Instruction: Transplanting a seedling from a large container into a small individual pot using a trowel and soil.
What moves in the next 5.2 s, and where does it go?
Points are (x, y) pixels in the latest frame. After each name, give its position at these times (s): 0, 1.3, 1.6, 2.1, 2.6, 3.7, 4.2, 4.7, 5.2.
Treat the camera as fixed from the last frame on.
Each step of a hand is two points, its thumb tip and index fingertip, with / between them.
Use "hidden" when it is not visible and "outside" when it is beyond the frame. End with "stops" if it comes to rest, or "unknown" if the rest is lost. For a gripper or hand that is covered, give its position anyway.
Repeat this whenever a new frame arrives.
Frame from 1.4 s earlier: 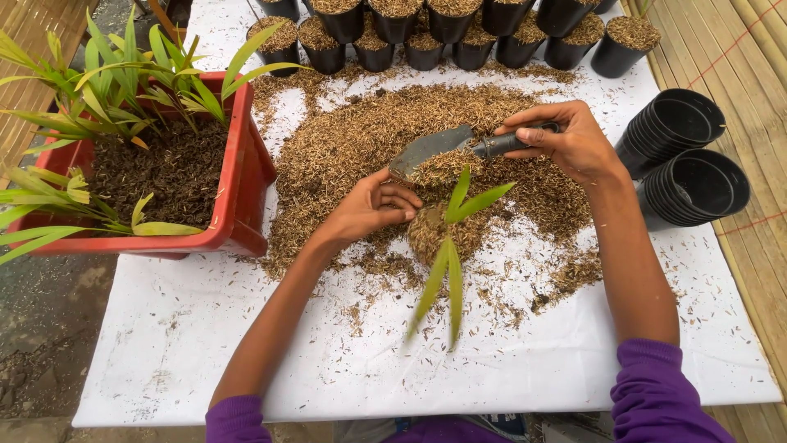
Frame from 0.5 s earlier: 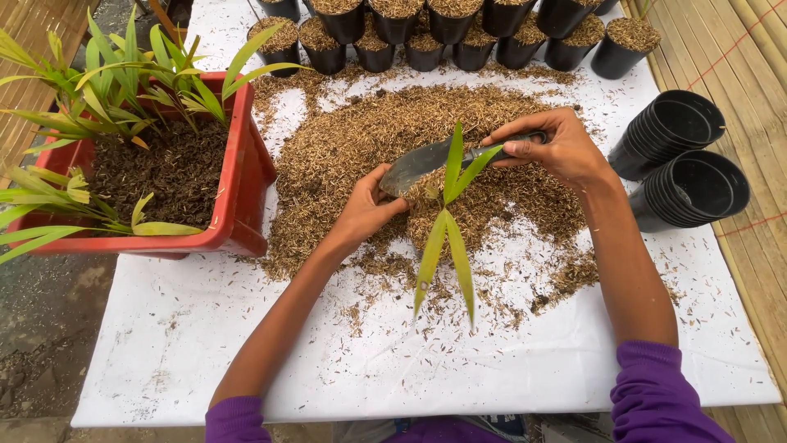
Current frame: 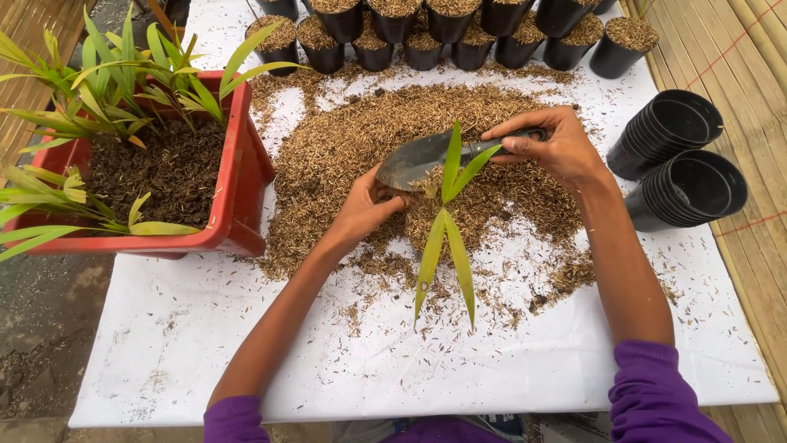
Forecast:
dark metal hand trowel: (448, 153) (444, 154) (451, 148) (482, 166) (482, 172) (496, 188) (499, 195) (496, 197) (495, 202)
left hand: (406, 206)/(406, 175) (406, 205)/(405, 183) (407, 210)/(409, 167) (420, 268)/(424, 190) (412, 270)/(426, 198) (418, 275)/(428, 194) (425, 276)/(432, 187) (416, 273)/(429, 192) (422, 276)/(437, 188)
right hand: (503, 148)/(493, 132) (499, 155)/(491, 136) (510, 143)/(502, 127) (527, 149)/(515, 136) (526, 154)/(515, 143) (533, 162)/(522, 155) (534, 169)/(521, 162) (531, 171)/(519, 165) (527, 174)/(516, 169)

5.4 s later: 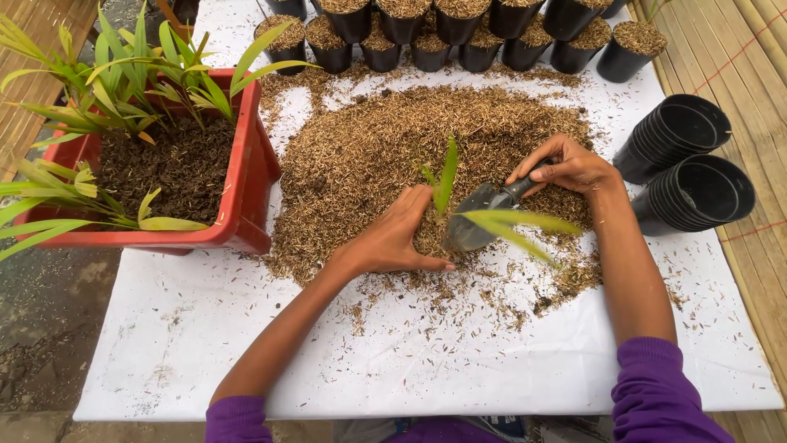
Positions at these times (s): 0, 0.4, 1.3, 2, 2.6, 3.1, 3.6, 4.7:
dark metal hand trowel: (498, 204) (493, 208) (497, 209) (500, 211) (507, 208) (506, 209) (503, 209) (515, 183)
left hand: (442, 274)/(444, 192) (441, 274)/(452, 198) (438, 280)/(468, 201) (445, 280)/(458, 196) (459, 277)/(454, 188) (448, 275)/(452, 193) (464, 275)/(443, 193) (445, 269)/(437, 197)
right hand: (531, 176)/(519, 171) (524, 179)/(511, 174) (529, 180)/(517, 176) (535, 181)/(519, 174) (538, 178)/(523, 171) (537, 179)/(522, 172) (534, 180)/(520, 173) (550, 161)/(541, 153)

